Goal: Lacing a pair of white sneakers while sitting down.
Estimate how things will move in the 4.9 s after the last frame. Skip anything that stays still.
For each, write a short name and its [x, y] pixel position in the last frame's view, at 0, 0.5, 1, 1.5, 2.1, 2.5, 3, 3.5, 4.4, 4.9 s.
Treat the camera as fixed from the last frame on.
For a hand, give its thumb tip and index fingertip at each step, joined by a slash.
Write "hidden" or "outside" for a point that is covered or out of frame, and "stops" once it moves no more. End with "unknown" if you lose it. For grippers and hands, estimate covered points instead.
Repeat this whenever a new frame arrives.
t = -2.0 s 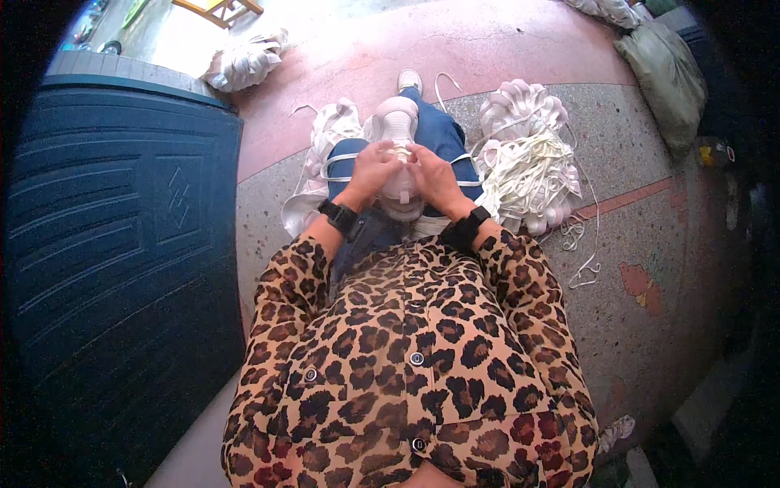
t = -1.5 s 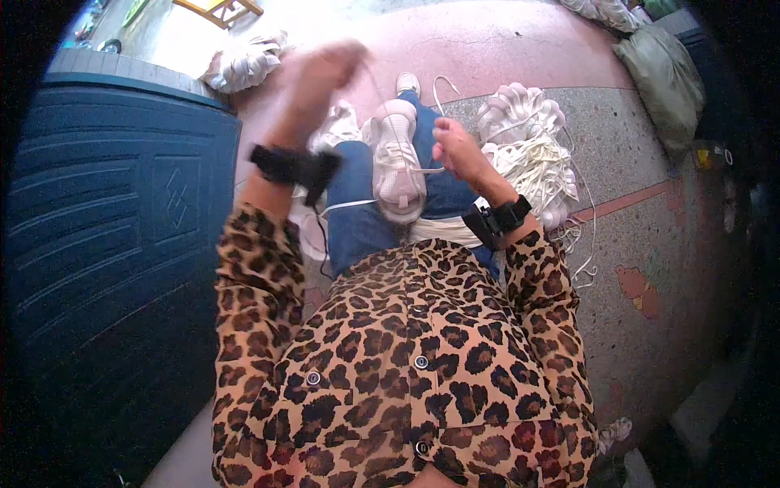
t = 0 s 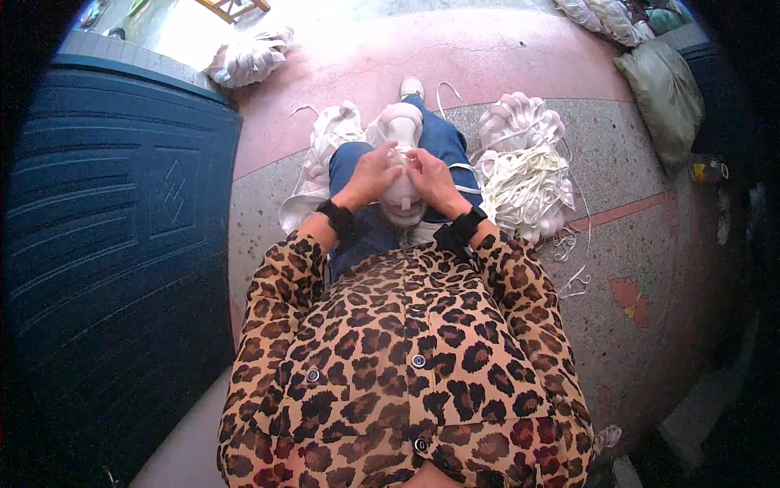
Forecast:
left hand: [395, 170]/[391, 146] [234, 244]/[229, 235] [391, 162]/[400, 147] [398, 175]/[401, 158] [391, 163]/[383, 168] [389, 178]/[382, 175] [382, 176]/[378, 174] [406, 173]/[400, 168] [382, 171]/[381, 169] [386, 168]/[385, 160]
right hand: [412, 166]/[408, 153] [514, 121]/[513, 104] [447, 166]/[446, 153] [418, 169]/[419, 160] [431, 156]/[433, 143] [412, 152]/[417, 162] [413, 174]/[409, 161] [418, 149]/[412, 141] [409, 157]/[406, 145] [398, 162]/[391, 154]

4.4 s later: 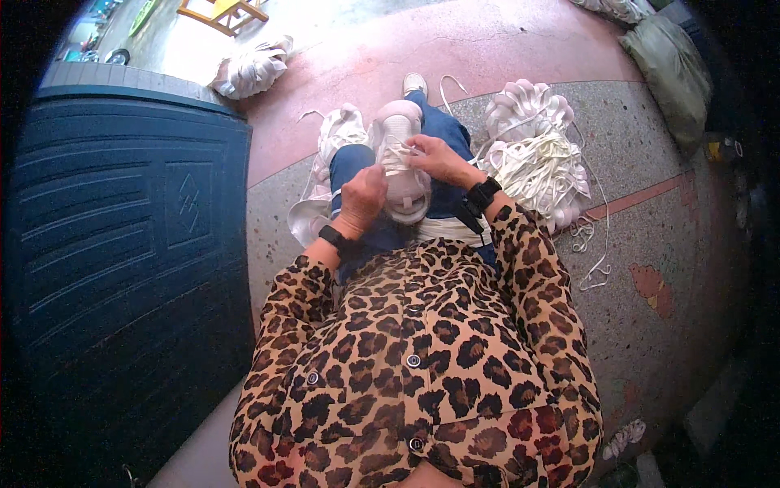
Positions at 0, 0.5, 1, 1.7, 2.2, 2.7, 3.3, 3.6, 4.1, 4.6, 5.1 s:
left hand: [383, 175]/[382, 173] [387, 171]/[385, 164] [383, 181]/[376, 180] [381, 177]/[382, 171] [310, 164]/[319, 165] [328, 178]/[331, 177] [374, 191]/[372, 192] [368, 165]/[371, 168] [370, 166]/[369, 169] stops
right hand: [410, 159]/[406, 147] [398, 165]/[391, 157] [421, 163]/[417, 152] [485, 166]/[482, 160] [435, 139]/[427, 128] [470, 143]/[468, 138] [441, 198]/[444, 197] [434, 167]/[434, 168] [428, 163]/[432, 166] stops

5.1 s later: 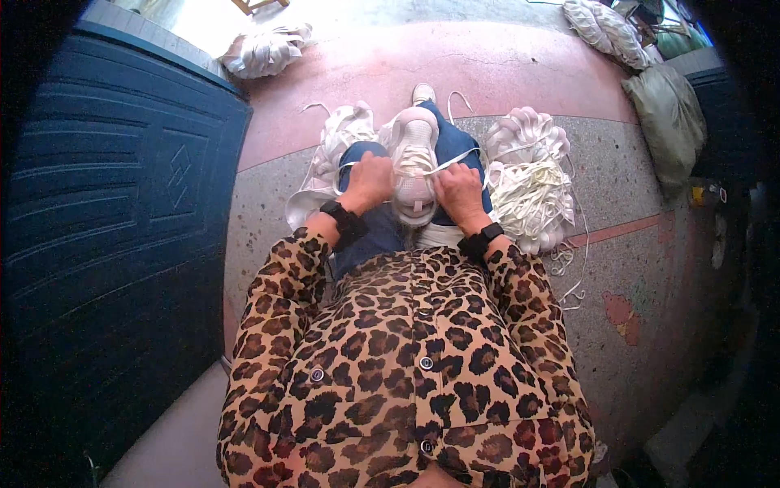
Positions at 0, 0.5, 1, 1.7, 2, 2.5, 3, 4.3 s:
white and pink sneaker upper: [414, 166] [413, 165] [414, 165] [406, 169] [407, 171] [404, 160] [403, 163] [412, 182]
white shoelace: [414, 167] [412, 166] [414, 165] [435, 152] [419, 152] [407, 159] [404, 165] [443, 166]
left hand: [392, 177]/[386, 177] [392, 180]/[389, 176] [390, 181]/[388, 177] [443, 156]/[442, 132] [437, 133]/[430, 122] [375, 168]/[383, 160] [376, 168]/[378, 164] [447, 218]/[452, 212]
right hand: [438, 182]/[444, 184] [433, 187]/[439, 186] [440, 184]/[438, 179] [417, 190]/[417, 185] [406, 183]/[399, 177] [474, 116]/[464, 120] [392, 184]/[393, 184] [568, 129]/[544, 130]

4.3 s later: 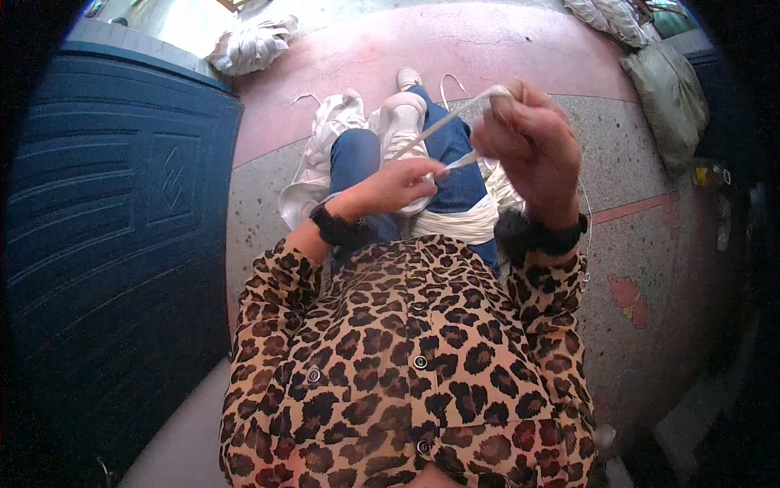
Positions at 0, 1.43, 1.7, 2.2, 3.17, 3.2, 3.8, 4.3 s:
white shoelace: [420, 139] [402, 153] stops
left hand: [436, 187]/[441, 181] [370, 171]/[370, 172] [373, 163]/[372, 169] [391, 168]/[386, 168] [381, 156]/[381, 139] [380, 155]/[380, 139] [376, 161]/[378, 156] [379, 162]/[378, 162]
right hand: [535, 99]/[506, 102] [461, 166]/[452, 150] [442, 178]/[434, 161] [466, 148]/[457, 137] [442, 170]/[444, 172] [441, 170]/[443, 172] [434, 174]/[435, 169] [435, 176]/[435, 173]

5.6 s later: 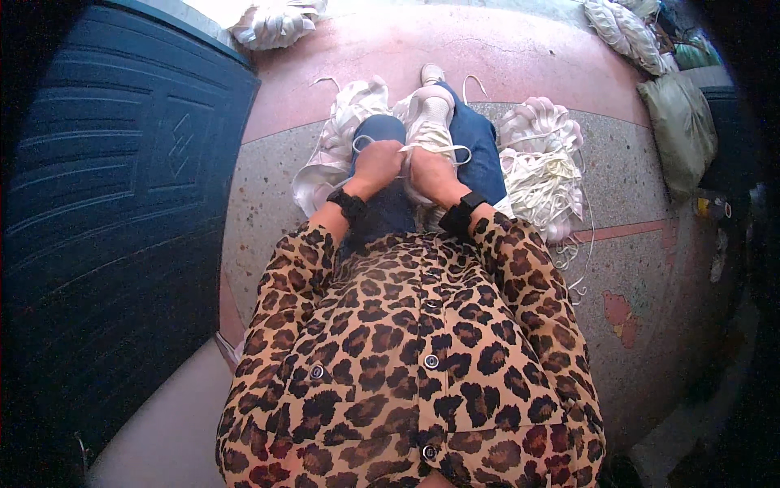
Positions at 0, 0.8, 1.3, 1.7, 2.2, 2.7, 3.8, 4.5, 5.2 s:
white shoelace: [427, 144] [425, 147] [428, 148] [425, 147] [422, 144] [427, 149] [392, 128] stops
white and pink sneaker upper: [319, 183] [319, 183] [318, 193] [317, 194] [320, 190] [311, 194] [383, 149] [451, 132] [443, 145]
white shoelace: hidden hidden hidden hidden hidden hidden [352, 142] [437, 116] [439, 127]
left hand: [402, 153]/[400, 153] [293, 171]/[274, 158] [302, 194]/[294, 196] [306, 202]/[300, 212] [309, 204]/[302, 211] [286, 198]/[284, 208] [347, 178]/[348, 173] [438, 196]/[443, 175] [437, 204]/[443, 195]
right hand: [414, 165]/[417, 164] [469, 168]/[475, 168] [469, 143]/[473, 140] [442, 160]/[438, 148] [427, 181]/[418, 174] [466, 166]/[452, 152] [391, 183]/[393, 179] [493, 128]/[476, 122] [466, 173]/[476, 166]

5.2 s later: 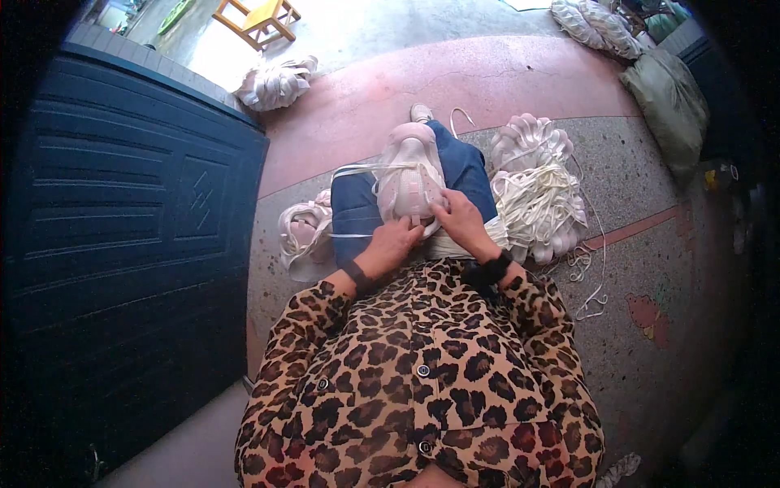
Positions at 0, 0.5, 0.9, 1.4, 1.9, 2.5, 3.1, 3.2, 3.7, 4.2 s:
white shoelace: [403, 170] [407, 165] [395, 171] [398, 172] [386, 168] [401, 159] [386, 170] [378, 169] [407, 168] [414, 170]
left hand: [413, 240]/[418, 231] [415, 245]/[419, 237] [366, 183]/[373, 177] [369, 200]/[363, 203] [296, 195]/[305, 186] [257, 192]/[270, 191] [149, 225]/[157, 217] [125, 230]/[130, 222] [264, 186]/[268, 180] [406, 171]/[405, 184]
right hand: [434, 206]/[444, 199] [439, 198]/[446, 191] [466, 442]/[474, 411] [416, 172]/[414, 165] [405, 167]/[405, 163] [496, 142]/[490, 132] [671, 245]/[669, 252] [661, 232]/[658, 240] [469, 185]/[466, 182] [431, 173]/[433, 176]

